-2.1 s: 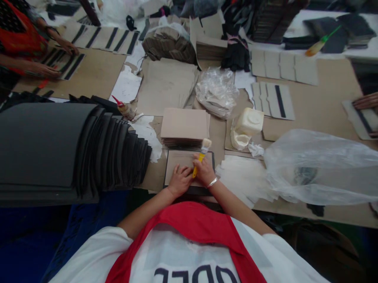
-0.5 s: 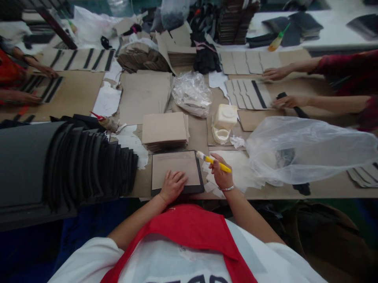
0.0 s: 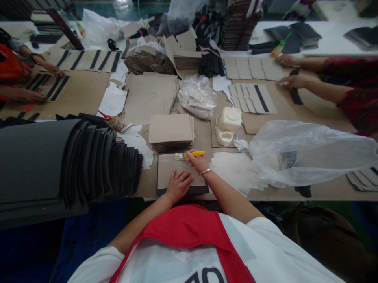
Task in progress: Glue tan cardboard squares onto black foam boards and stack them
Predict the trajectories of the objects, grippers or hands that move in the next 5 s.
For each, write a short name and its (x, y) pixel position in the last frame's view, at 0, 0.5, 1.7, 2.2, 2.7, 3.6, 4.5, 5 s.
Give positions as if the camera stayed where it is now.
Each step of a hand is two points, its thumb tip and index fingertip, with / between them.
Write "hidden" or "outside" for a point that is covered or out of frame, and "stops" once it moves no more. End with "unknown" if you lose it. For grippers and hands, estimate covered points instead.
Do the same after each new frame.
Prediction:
yellow-handled glue brush: (190, 155) (240, 165) (207, 156) (204, 150) (205, 148) (206, 159) (192, 161) (182, 160)
black foam sheet: (28, 160) (28, 160) (28, 160) (28, 160) (28, 160) (28, 160) (12, 166) (10, 162)
left hand: (189, 184)/(193, 178) (190, 184)/(194, 178) (168, 162)/(168, 165) (164, 157)/(162, 163) (163, 157)/(160, 162) (170, 171)/(160, 158) (48, 201)/(27, 176) (34, 198)/(18, 181)
right hand: (187, 152)/(187, 155) (233, 163)/(233, 161) (200, 162)/(201, 158) (196, 155)/(198, 151) (197, 154)/(199, 150) (202, 167)/(199, 162) (190, 168)/(188, 164) (179, 168)/(177, 163)

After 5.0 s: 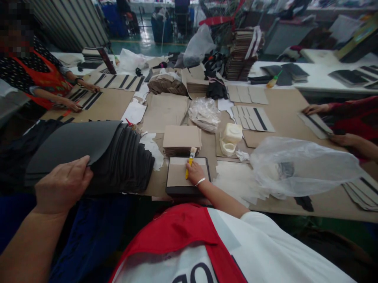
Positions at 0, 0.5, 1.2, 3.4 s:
yellow-handled glue brush: (190, 163) (214, 165) (217, 170) (202, 134)
black foam sheet: (74, 145) (136, 161) (189, 175) (190, 190)
right hand: (187, 169)/(185, 165) (206, 166)/(206, 164) (209, 173)/(211, 171) (200, 133)/(200, 136)

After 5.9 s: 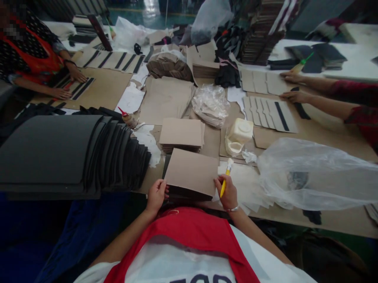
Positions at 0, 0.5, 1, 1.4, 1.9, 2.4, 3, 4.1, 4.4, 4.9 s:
yellow-handled glue brush: (226, 178) (217, 177) (215, 177) (216, 177) (215, 175) (214, 175) (214, 176) (217, 176) (217, 176) (214, 173)
left hand: (166, 181)/(167, 185) (165, 185)/(162, 194) (167, 187)/(163, 196) (167, 187)/(163, 196) (165, 186)/(163, 193) (165, 187)/(161, 188) (186, 177)/(185, 164) (189, 178)/(187, 165) stops
right hand: (216, 180)/(219, 177) (209, 179)/(211, 177) (209, 178)/(211, 176) (208, 178)/(211, 175) (206, 177)/(210, 174) (206, 177)/(210, 174) (208, 177)/(210, 174) (209, 175)/(212, 175) (208, 175)/(211, 175) (206, 177)/(208, 174)

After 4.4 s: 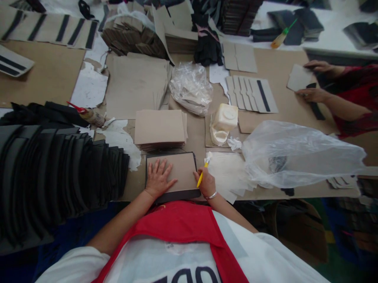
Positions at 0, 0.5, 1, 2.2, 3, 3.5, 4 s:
yellow-handled glue brush: (204, 171) (200, 168) (204, 164) (165, 161) (238, 171) (225, 171) (213, 175)
white paper strip: hidden hidden hidden hidden hidden (221, 174) (195, 179)
left hand: (175, 180)/(171, 165) (175, 181)/(172, 165) (175, 181)/(171, 165) (173, 185)/(177, 178) (176, 189)/(177, 178) (177, 189)/(177, 178) (198, 192)/(197, 181)
right hand: (194, 172)/(197, 171) (193, 174)/(195, 170) (193, 170)/(196, 166) (159, 157)/(161, 159) (230, 168)/(229, 164) (221, 170)/(221, 168) (202, 179)/(207, 172)

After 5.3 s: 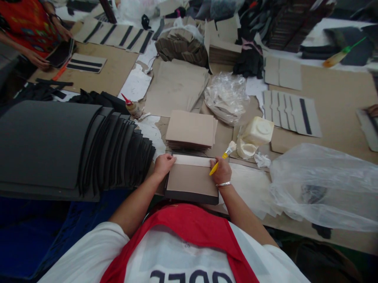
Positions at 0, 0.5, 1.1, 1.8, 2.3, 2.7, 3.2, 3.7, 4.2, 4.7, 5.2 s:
yellow-handled glue brush: (222, 159) (229, 159) (216, 165) (260, 183) (282, 171) (259, 148) (243, 145) stops
tan cardboard square: (192, 177) (192, 177) (192, 177) (192, 177) (192, 177) (192, 177) (192, 177) (192, 176) (190, 180) (187, 193) hidden
white paper strip: (193, 160) (194, 161) (197, 163) (197, 163) (197, 163) (197, 163) (197, 163) (193, 161) (190, 164) (187, 185) hidden
stack of black foam boards with glued cardboard: (191, 180) (191, 180) (191, 180) (191, 180) (191, 180) (191, 180) (191, 180) (192, 180) (189, 184) (188, 179) (184, 185)
left hand: (175, 158)/(174, 161) (177, 159)/(175, 153) (184, 174)/(183, 165) (187, 186)/(187, 184) (189, 184)/(189, 178) (173, 181)/(169, 172) (198, 172)/(198, 159) unknown
right hand: (212, 160)/(215, 158) (216, 161)/(221, 157) (212, 170)/(209, 167) (256, 183)/(252, 179) (278, 170)/(275, 164) (257, 146)/(256, 152) (215, 167)/(214, 158) (214, 168)/(216, 168) (208, 170)/(210, 173) (208, 194)/(221, 165) (204, 206)/(211, 175)

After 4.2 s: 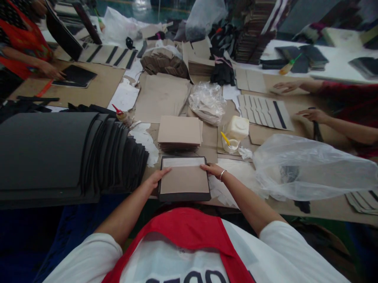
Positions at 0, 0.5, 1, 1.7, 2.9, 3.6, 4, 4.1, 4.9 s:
tan cardboard square: (184, 178) (183, 188) hidden hidden hidden hidden hidden hidden hidden
white paper strip: (183, 162) (182, 179) hidden hidden hidden hidden hidden hidden hidden
left hand: (172, 168)/(172, 173) (165, 181)/(158, 163) (162, 202)/(147, 168) (182, 203)/(183, 172) unknown
right hand: (200, 165)/(202, 168) (202, 184)/(209, 157) (200, 196)/(202, 167) (210, 199)/(208, 169) (210, 174)/(205, 168) (211, 173)/(205, 165) (211, 176)/(205, 166) stops

